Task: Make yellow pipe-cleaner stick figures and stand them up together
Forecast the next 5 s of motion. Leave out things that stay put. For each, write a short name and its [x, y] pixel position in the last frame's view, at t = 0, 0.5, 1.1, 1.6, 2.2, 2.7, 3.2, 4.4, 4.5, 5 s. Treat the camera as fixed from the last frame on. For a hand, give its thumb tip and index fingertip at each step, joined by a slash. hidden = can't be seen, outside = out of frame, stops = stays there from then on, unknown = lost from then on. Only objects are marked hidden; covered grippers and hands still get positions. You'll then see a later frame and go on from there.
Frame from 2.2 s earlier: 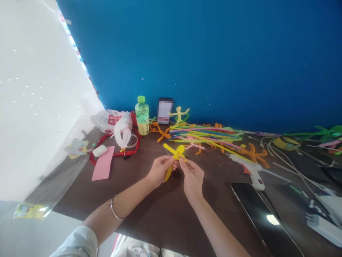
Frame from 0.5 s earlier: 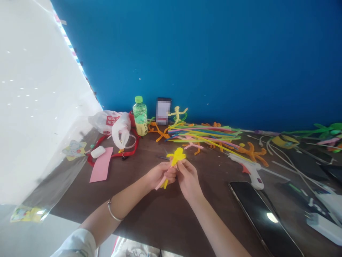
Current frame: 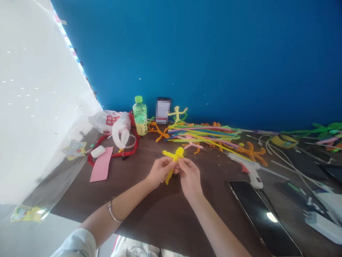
yellow and pink pipe-cleaner stick figure: [176, 159] [176, 159] [176, 165] [175, 161] [175, 161] [175, 160] [168, 152] [170, 154] stops
left hand: [176, 162]/[177, 163] [175, 163]/[174, 166] [174, 166]/[176, 172] [173, 163]/[173, 167] [175, 163]/[173, 168] [174, 161]/[174, 168] [170, 156]/[173, 152] [173, 162]/[176, 160] stops
right hand: [179, 160]/[180, 161] [179, 159]/[178, 166] [177, 164]/[178, 166] [178, 164]/[175, 160] [177, 161]/[174, 163] [178, 160]/[175, 164] [172, 162]/[173, 159] [176, 162]/[172, 161] stops

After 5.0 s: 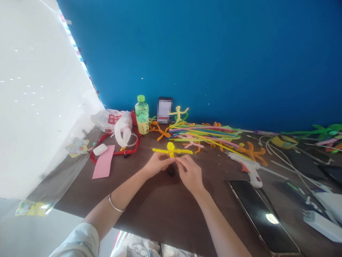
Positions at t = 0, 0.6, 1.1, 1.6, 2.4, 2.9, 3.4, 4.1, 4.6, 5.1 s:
yellow and pink pipe-cleaner stick figure: [172, 154] [165, 150] [169, 153] [169, 155] [173, 164] [169, 154] [168, 154] [169, 155] [172, 158] [166, 151]
left hand: [175, 158]/[175, 159] [169, 152]/[168, 153] [170, 156]/[172, 156] [171, 157]/[171, 157] [173, 167]/[169, 168] [170, 156]/[170, 156] [171, 156]/[169, 157] [172, 158]/[172, 159] [174, 162]/[173, 160] [170, 153]/[168, 155]
right hand: [178, 161]/[173, 160] [182, 158]/[179, 155] [181, 162]/[174, 161] [177, 168]/[169, 166] [167, 176]/[172, 182] [174, 169]/[170, 163] [175, 167]/[168, 161] [178, 166]/[170, 162] [176, 158]/[179, 168] [177, 163]/[173, 160]

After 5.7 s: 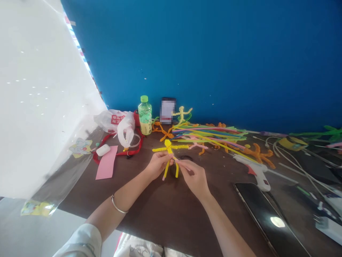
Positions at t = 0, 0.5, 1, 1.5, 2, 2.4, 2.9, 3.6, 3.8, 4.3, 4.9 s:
left hand: [173, 155]/[173, 157] [175, 156]/[174, 156] [176, 161]/[175, 157] [173, 154]/[172, 155] [173, 155]/[173, 155] [174, 155]/[175, 156] [172, 153]/[172, 153] [172, 153]/[171, 153] [170, 152]/[168, 151] [171, 152]/[169, 153] [168, 150]/[167, 150]
right hand: [180, 164]/[175, 162] [182, 166]/[177, 161] [183, 158]/[183, 164] [181, 167]/[181, 162] [183, 164]/[180, 160] [181, 162]/[177, 169] [180, 168]/[173, 163] [184, 159]/[185, 158] [181, 164]/[178, 160] [180, 166]/[177, 162] [179, 163]/[174, 161]

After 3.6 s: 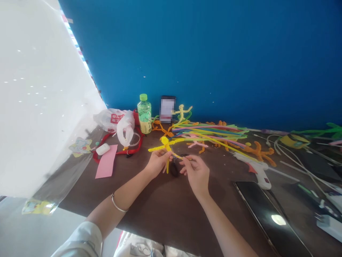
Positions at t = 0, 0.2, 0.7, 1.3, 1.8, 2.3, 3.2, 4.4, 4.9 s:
yellow and pink pipe-cleaner stick figure: [168, 149] [167, 148] [168, 150] [166, 147] [165, 146] [166, 146] [169, 152] [170, 159] [172, 158]
right hand: [184, 158]/[185, 157] [181, 162]/[178, 159] [180, 165]/[177, 161] [178, 161]/[174, 160] [181, 166]/[174, 159] [181, 159]/[185, 169] [177, 165]/[175, 159] [178, 170]/[172, 164] [183, 165]/[177, 162]

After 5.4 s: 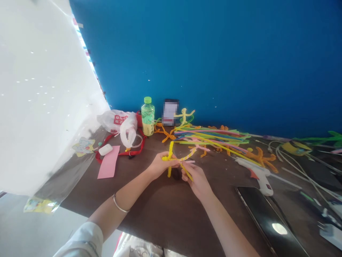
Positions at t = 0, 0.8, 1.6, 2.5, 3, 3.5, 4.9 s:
left hand: [178, 161]/[175, 158] [178, 159]/[173, 158] [178, 160]/[175, 158] [177, 157]/[172, 156] stops
right hand: [183, 160]/[180, 167] [185, 166]/[179, 163] [186, 166]/[181, 164] [184, 166]/[183, 162] [183, 164]/[179, 167] [185, 170]/[177, 164] [188, 163]/[185, 162]

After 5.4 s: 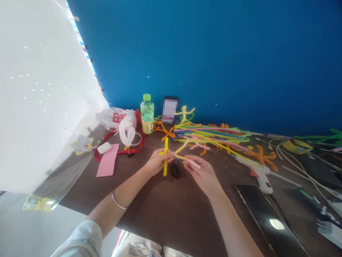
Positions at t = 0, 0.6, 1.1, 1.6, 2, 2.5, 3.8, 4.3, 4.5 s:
yellow and pink pipe-cleaner stick figure: [171, 154] [170, 153] [171, 154] [168, 152] [169, 153] [169, 153] [172, 162] [171, 154] [171, 155]
left hand: [174, 154]/[171, 153] [174, 153]/[170, 152] [175, 154]/[170, 154] [171, 151]/[168, 152] [172, 152]/[168, 151] [171, 152]/[168, 153] [175, 161]/[174, 162] [174, 156]/[170, 152] [175, 157]/[172, 155]
right hand: [189, 160]/[185, 157] [188, 158]/[187, 167] [189, 158]/[188, 162] [187, 163]/[185, 161] [189, 160]/[186, 163] [191, 161]/[187, 158] [188, 169]/[189, 169] [192, 156]/[191, 162] [192, 156]/[195, 157]

